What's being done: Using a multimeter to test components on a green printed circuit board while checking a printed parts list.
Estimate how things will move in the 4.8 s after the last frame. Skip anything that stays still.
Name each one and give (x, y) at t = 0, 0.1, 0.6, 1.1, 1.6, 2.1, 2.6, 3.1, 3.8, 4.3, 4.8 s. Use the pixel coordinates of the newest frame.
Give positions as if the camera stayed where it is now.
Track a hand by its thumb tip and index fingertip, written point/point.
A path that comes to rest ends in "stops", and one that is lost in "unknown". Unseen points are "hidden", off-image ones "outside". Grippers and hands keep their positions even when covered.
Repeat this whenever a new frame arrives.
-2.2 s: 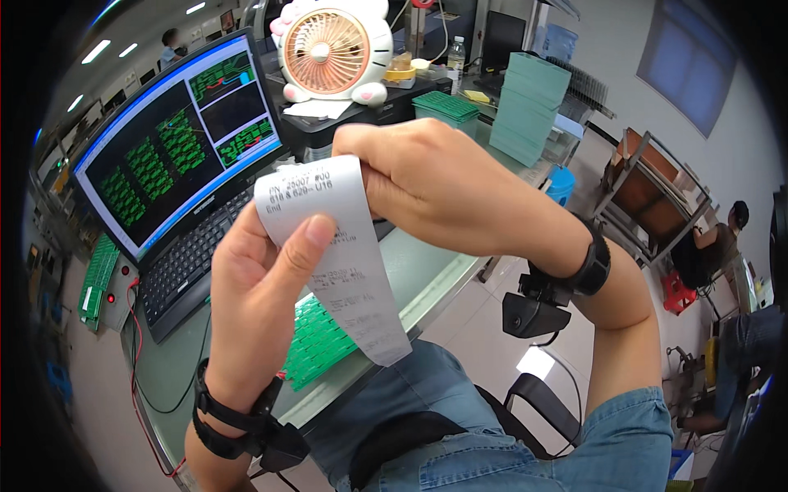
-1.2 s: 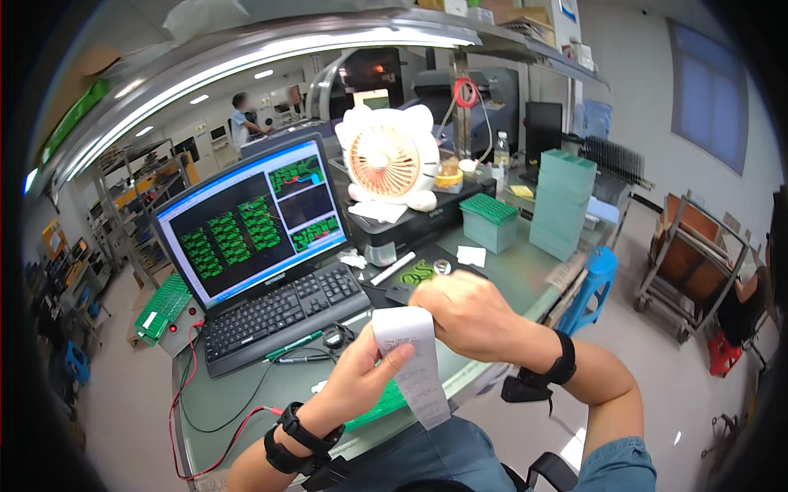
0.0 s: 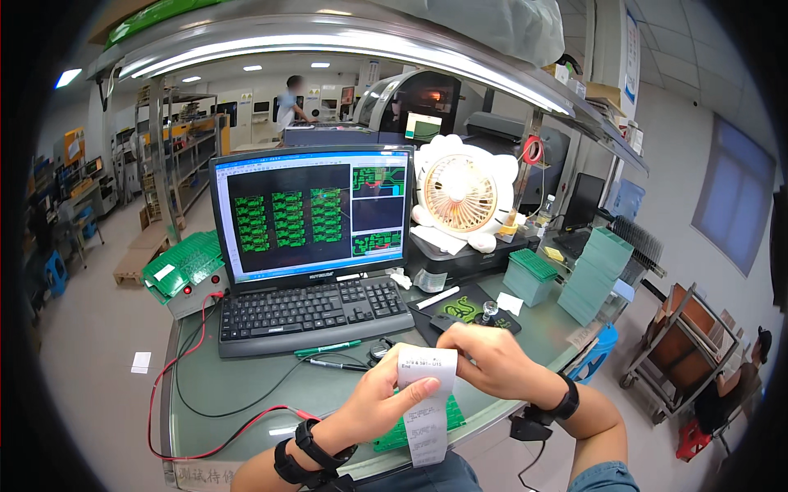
left hand: (438, 386)/(438, 371) (436, 383)/(439, 372) (434, 382)/(436, 365) (436, 381)/(439, 362) (431, 374)/(435, 356) (433, 375)/(437, 360) (432, 375)/(435, 358) (433, 373)/(437, 352) (428, 371)/(432, 352) (423, 364)/(431, 349) (421, 363)/(431, 351)
right hand: (445, 360)/(445, 354) (446, 352)/(447, 346) (442, 353)/(428, 329) (446, 360)/(443, 345) (447, 347)/(446, 334) (445, 356)/(445, 342) (442, 349)/(435, 331) (444, 352)/(441, 337) (437, 337)/(434, 334) (439, 340)/(439, 334) (428, 344)/(432, 330)

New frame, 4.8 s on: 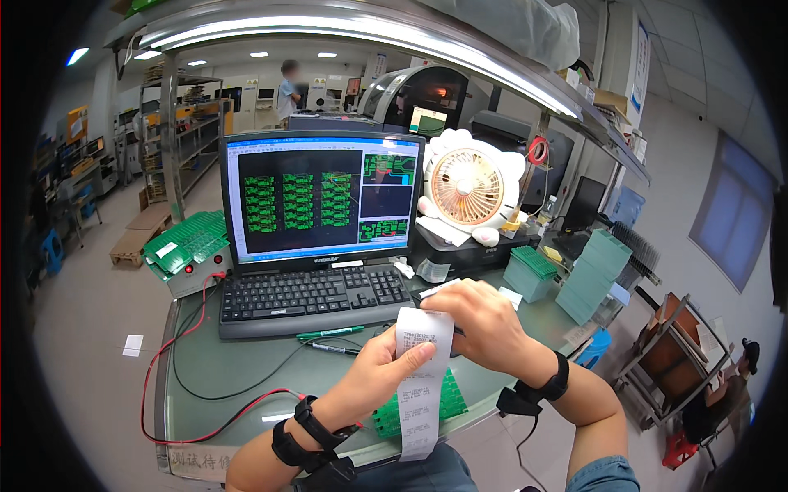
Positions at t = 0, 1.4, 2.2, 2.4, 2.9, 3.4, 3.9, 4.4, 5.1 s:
long white printed paper strip: (420, 378) (367, 337) (379, 436) (355, 313) (422, 374) (434, 376) stops
left hand: (429, 347)/(437, 337) (213, 249)/(238, 226) (199, 247)/(214, 217) (348, 301)/(357, 285) (422, 343)/(427, 335) (436, 359)/(438, 344) (429, 353)/(435, 339) (439, 364)/(438, 346) (438, 358)/(439, 340)
right hand: (435, 329)/(440, 315) (493, 397)/(471, 383) (595, 353)/(594, 350) (554, 350)/(552, 341) (451, 329)/(451, 307) (439, 328)/(432, 309) (449, 329)/(453, 318) (445, 340)/(437, 316) (453, 335)/(454, 324)

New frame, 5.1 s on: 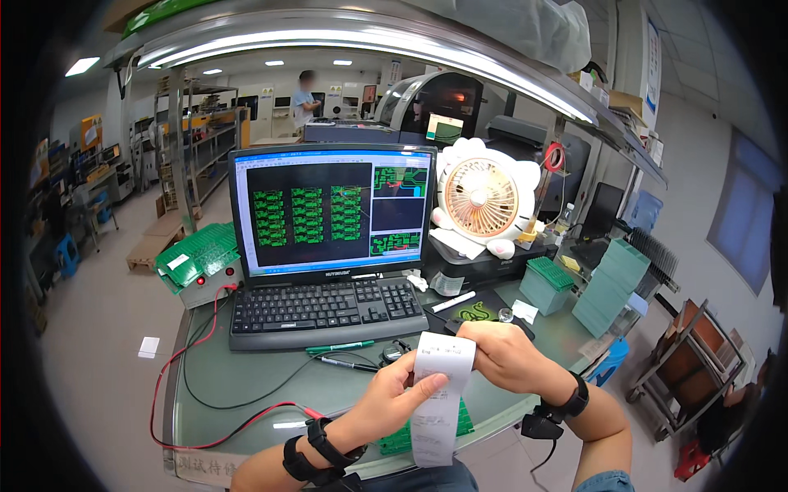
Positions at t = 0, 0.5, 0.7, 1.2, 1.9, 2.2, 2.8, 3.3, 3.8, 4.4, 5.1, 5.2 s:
right hand: (462, 355)/(462, 344) (454, 357)/(453, 338) (455, 354)/(449, 342) (456, 352)/(458, 343) (455, 360)/(450, 340) (453, 357)/(453, 349) (458, 354)/(454, 349) (453, 360)/(450, 347) (456, 363)/(452, 346) (458, 362)/(455, 349) (451, 348)/(443, 331) (451, 352)/(440, 334)

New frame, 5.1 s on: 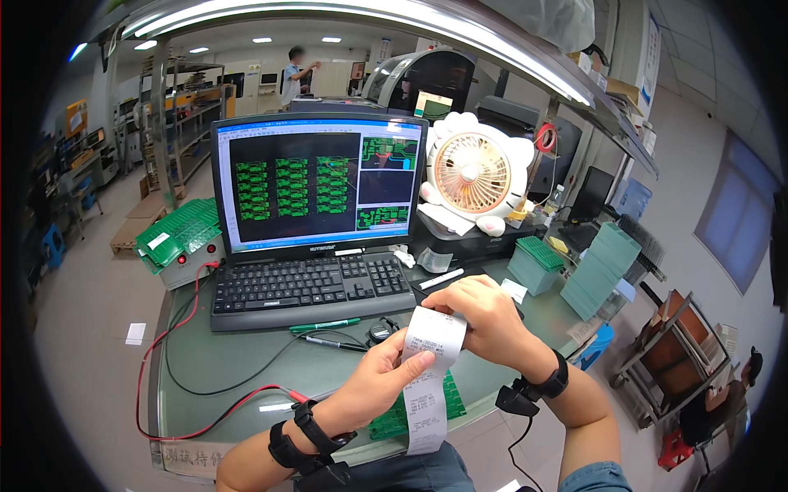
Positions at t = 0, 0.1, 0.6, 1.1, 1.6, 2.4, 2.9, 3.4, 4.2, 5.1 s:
long white printed paper strip: (426, 378) (423, 377) (431, 384) (431, 377) (431, 382) (427, 378) (426, 370) (425, 369) (351, 344) (414, 340)
left hand: (433, 355)/(439, 337) (428, 351)/(435, 335) (434, 359)/(439, 345) (432, 358)/(438, 342) (433, 360)/(440, 345) (430, 357)/(437, 341) (423, 343)/(432, 329) (431, 354)/(437, 335) (183, 233)/(196, 223) (418, 269)/(423, 262)
right hand: (441, 326)/(433, 308) (441, 330)/(431, 311) (447, 331)/(447, 325) (448, 338)/(446, 326) (445, 330)/(447, 321) (447, 331)/(451, 320) (440, 326)/(441, 314) (441, 320)/(442, 311) (495, 392)/(491, 390) (542, 393)/(541, 380)

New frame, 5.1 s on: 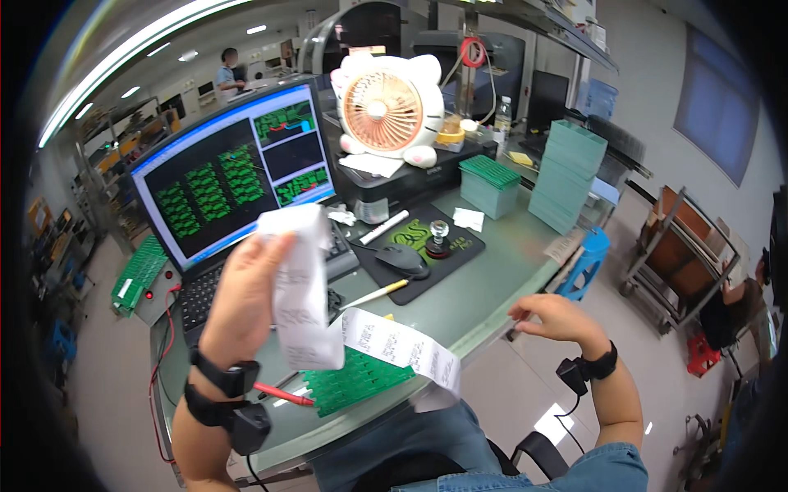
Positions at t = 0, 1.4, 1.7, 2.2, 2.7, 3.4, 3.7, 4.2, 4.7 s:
long white printed paper strip: (308, 314) (463, 276) (464, 288) (455, 292) (439, 311) (411, 316) (412, 300) (403, 312) (416, 324)
left hand: (284, 240)/(298, 228) (475, 280)/(479, 262) (470, 295)/(468, 269) (467, 304)/(460, 269) (453, 303)/(452, 278) (412, 270)/(421, 254) (411, 261)/(418, 240) (403, 257)/(409, 241) (412, 286)/(420, 274)
right hand: (518, 331)/(514, 316) (479, 265)/(477, 249) (477, 270)/(473, 252) (466, 271)/(460, 245) (462, 267)/(458, 253) (423, 234)/(425, 233) (420, 222)/(416, 210) (410, 231)/(411, 224) (415, 258)/(412, 240)

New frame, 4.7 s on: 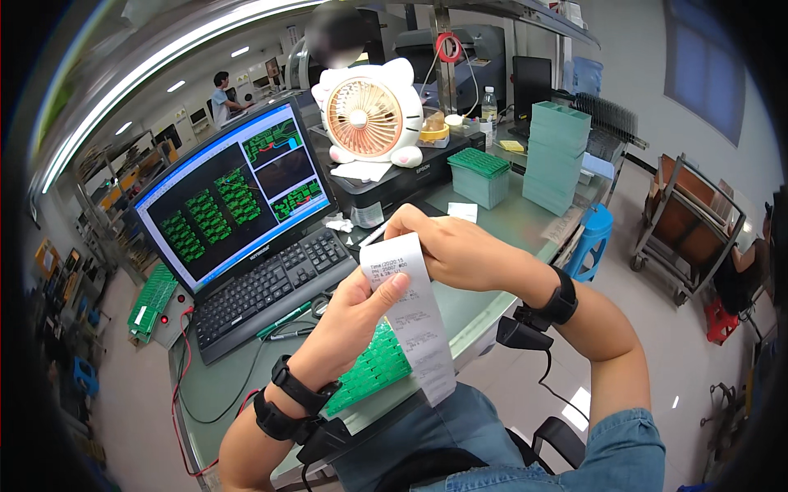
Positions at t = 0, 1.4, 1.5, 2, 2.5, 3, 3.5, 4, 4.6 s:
long white printed paper strip: (412, 314) (367, 277) (369, 278) (426, 305) (455, 323) (435, 344) (432, 277) (436, 281) (443, 293)
dark round weight with clear knob: (432, 232) (432, 232) (432, 232) (432, 232) (432, 232) (432, 232) (432, 232) (450, 220) (420, 239)
left hand: (403, 277)/(412, 266) (259, 207)/(269, 205) (263, 207)/(273, 205) (392, 260)/(404, 257) (444, 303)/(452, 294) (422, 340)/(428, 327) (393, 248)/(398, 252) (398, 228)/(394, 239) (392, 222)/(387, 232)
right hand: (406, 251)/(401, 234) (461, 325)/(453, 345) (462, 324)/(456, 345) (514, 336)/(515, 328) (465, 280)/(465, 273) (436, 275)/(434, 267) (432, 241)/(435, 237) (448, 223)/(442, 208) (417, 243)/(411, 228)

